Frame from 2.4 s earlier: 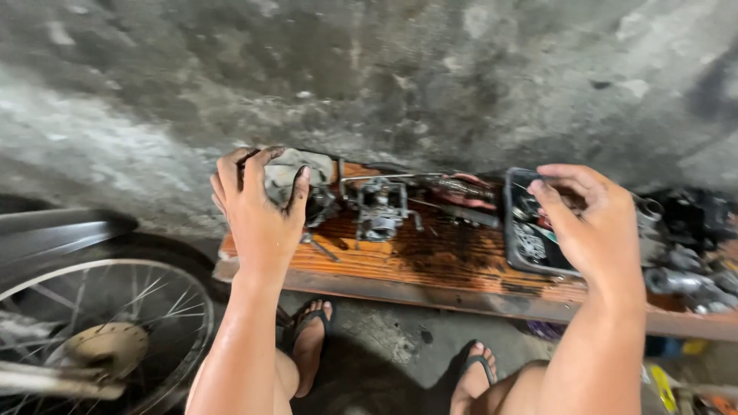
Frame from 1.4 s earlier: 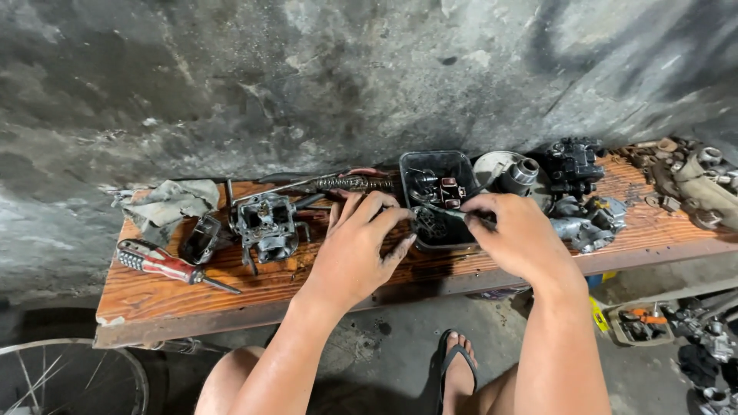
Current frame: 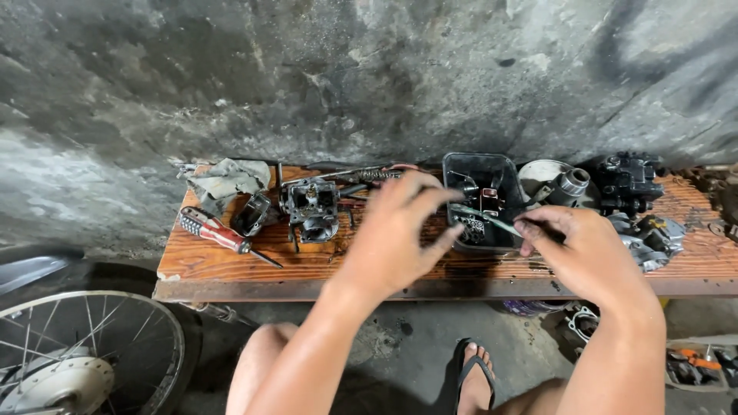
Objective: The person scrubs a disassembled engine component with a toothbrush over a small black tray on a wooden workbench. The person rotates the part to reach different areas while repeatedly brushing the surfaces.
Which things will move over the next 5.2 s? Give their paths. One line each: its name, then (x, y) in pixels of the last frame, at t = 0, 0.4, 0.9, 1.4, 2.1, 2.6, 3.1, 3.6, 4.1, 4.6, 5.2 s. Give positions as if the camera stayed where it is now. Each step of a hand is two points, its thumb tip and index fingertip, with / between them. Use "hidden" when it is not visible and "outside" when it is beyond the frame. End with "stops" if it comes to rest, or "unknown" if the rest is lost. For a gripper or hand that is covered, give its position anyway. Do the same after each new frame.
silver metal carburetor body: (312, 209) (312, 209) (320, 210) (319, 210) (320, 210) (325, 210) (404, 172) (439, 184) (461, 194) (462, 197) (463, 202)
green toothbrush: (502, 225) (536, 223) (528, 225) (544, 234) (540, 236) (541, 233) (546, 234) (557, 217) (533, 202) (534, 201) (515, 204)
left hand: (460, 232)/(461, 196) (354, 202)/(321, 146) (333, 245)/(302, 172) (334, 243)/(311, 183) (335, 243)/(313, 184) (339, 246)/(317, 176) (424, 207)/(381, 148) (464, 214)/(434, 154) (478, 215)/(454, 163) (474, 222)/(457, 168) (474, 225)/(466, 170)
right hand: (520, 223)/(515, 243) (559, 233)/(552, 233) (547, 230)/(538, 226) (565, 239)/(555, 239) (561, 237)/(554, 242) (563, 236)/(555, 240) (562, 232)/(554, 239) (574, 238)/(561, 223) (544, 224)/(532, 203) (548, 223)/(532, 210) (533, 223)/(517, 209)

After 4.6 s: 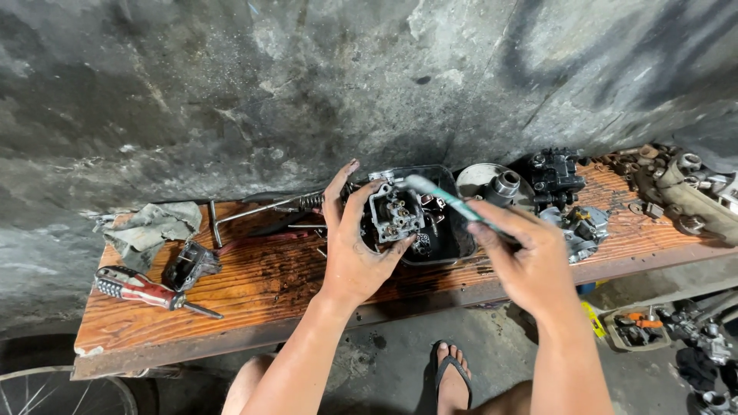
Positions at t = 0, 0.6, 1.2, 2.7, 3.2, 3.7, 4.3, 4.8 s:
green toothbrush: (461, 207) (444, 213) (440, 219) (468, 212) (475, 231) (491, 236) (471, 246) (471, 227)
left hand: (411, 233)/(385, 183) (411, 237)/(393, 184) (400, 241)/(395, 184) (409, 230)/(378, 186) (408, 228)/(376, 183) (406, 228)/(371, 189) (401, 229)/(390, 191) (384, 238)/(402, 194)
right hand: (478, 227)/(463, 214) (464, 228)/(448, 217) (460, 228)/(447, 219) (482, 226)/(482, 207) (484, 246)/(481, 226) (498, 252)/(498, 234) (480, 253)/(476, 245) (478, 243)/(477, 223)

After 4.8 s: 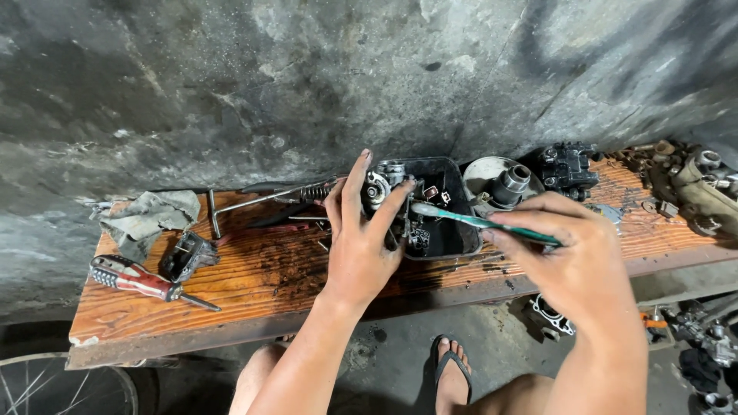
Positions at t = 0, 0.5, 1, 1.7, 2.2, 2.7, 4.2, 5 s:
green toothbrush: (482, 224) (471, 229) (475, 231) (478, 218) (495, 236) (504, 221) (452, 238) (490, 240)
left hand: (390, 232)/(411, 188) (385, 233)/(412, 189) (377, 237)/(415, 188) (391, 226)/(402, 183) (406, 218)/(398, 182) (415, 222)/(398, 183) (400, 215)/(386, 180) (422, 217)/(395, 176)
right hand: (489, 241)/(488, 220) (470, 243)/(470, 223) (481, 248)/(477, 225) (486, 235)/(489, 214) (509, 245)/(506, 242) (515, 237)/(513, 218) (469, 267)/(461, 248) (502, 257)/(492, 241)

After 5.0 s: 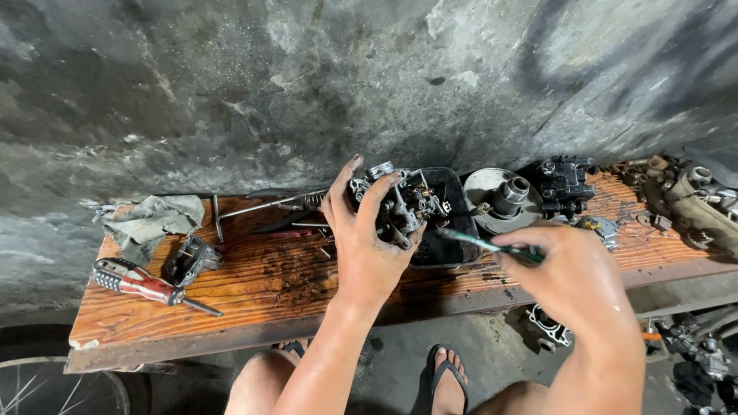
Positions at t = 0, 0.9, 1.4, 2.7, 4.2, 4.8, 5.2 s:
silver metal carburetor body: (395, 204) (398, 201) (405, 207) (401, 213) (400, 218) (409, 216) (417, 220)
green toothbrush: (489, 246) (523, 236) (479, 220) (500, 225) (485, 227) (497, 242) (476, 256)
left hand: (423, 223)/(397, 182) (431, 224)/(376, 175) (442, 227)/(386, 185) (437, 233)/(384, 190) (438, 245)/(395, 194) (434, 243)/(390, 188) (438, 251)/(404, 196)
right hand: (501, 262)/(490, 247) (536, 253)/(529, 236) (499, 248)/(489, 217) (514, 252)/(508, 223) (496, 242)/(488, 221) (502, 257)/(499, 235) (481, 262)/(476, 248)

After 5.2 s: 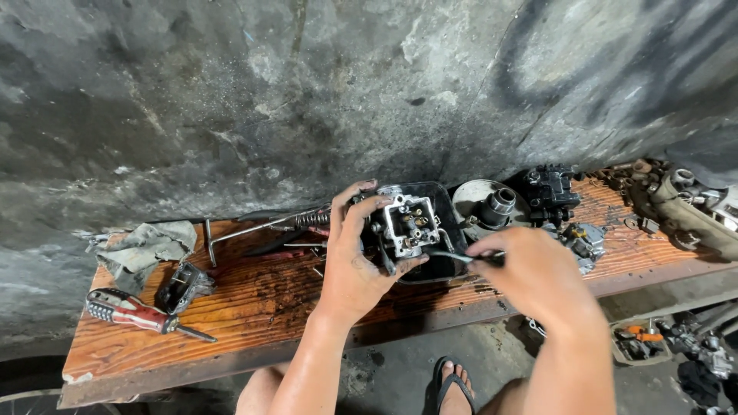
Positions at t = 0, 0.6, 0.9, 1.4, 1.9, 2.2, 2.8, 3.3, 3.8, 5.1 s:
silver metal carburetor body: (404, 227) (395, 228) (393, 229) (386, 228) (391, 232) (391, 230) (399, 230) (401, 235) (403, 248) (410, 245)
green toothbrush: (466, 259) (470, 251) (475, 241) (470, 242) (468, 251) (465, 251) (467, 260) (528, 234) (476, 230) (475, 228)
left hand: (425, 256)/(389, 204) (378, 251)/(407, 208) (371, 260)/(406, 211) (375, 252)/(396, 207) (374, 254)/(404, 212) (387, 246)/(404, 210) (420, 263)/(389, 204) (420, 272)/(392, 205) (425, 285)/(408, 218) (427, 284)/(396, 200)
right hand: (470, 265)/(465, 251) (472, 267)/(464, 244) (488, 261)/(480, 234) (483, 259)/(472, 237) (481, 268)/(469, 245) (475, 267)/(463, 242) (481, 269)/(473, 258) (537, 250)/(533, 232) (490, 246)/(481, 226) (482, 246)/(477, 221)

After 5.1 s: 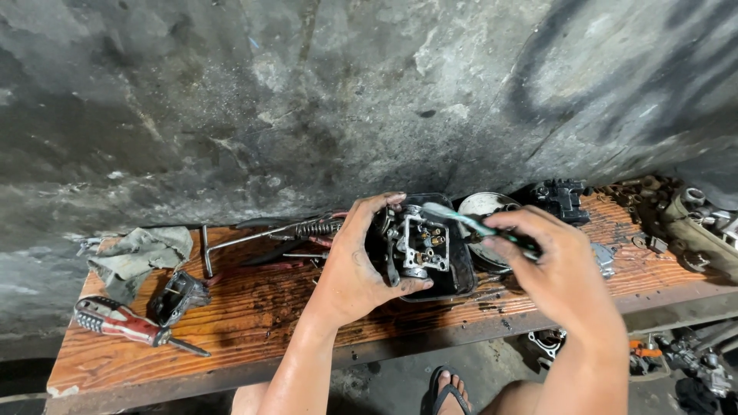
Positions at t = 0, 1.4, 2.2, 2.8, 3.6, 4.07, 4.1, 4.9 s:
silver metal carburetor body: (416, 243) (404, 239) (406, 237) (400, 231) (408, 234) (405, 233) (404, 233) (384, 212)
green toothbrush: (481, 228) (490, 247) (478, 255) (465, 273) (493, 252) (473, 242) (470, 242) (450, 220)
left hand: (432, 282)/(403, 198) (422, 277)/(398, 205) (377, 261)/(408, 222) (405, 260)/(394, 209) (404, 258)/(403, 218) (404, 255)/(403, 215) (406, 255)/(401, 214) (401, 237)/(373, 178)
right hand: (488, 246)/(483, 222) (501, 264)/(490, 241) (486, 267)/(477, 247) (475, 282)/(466, 269) (499, 272)/(495, 254) (481, 257)/(476, 240) (478, 258)/(472, 238) (458, 225)/(450, 216)

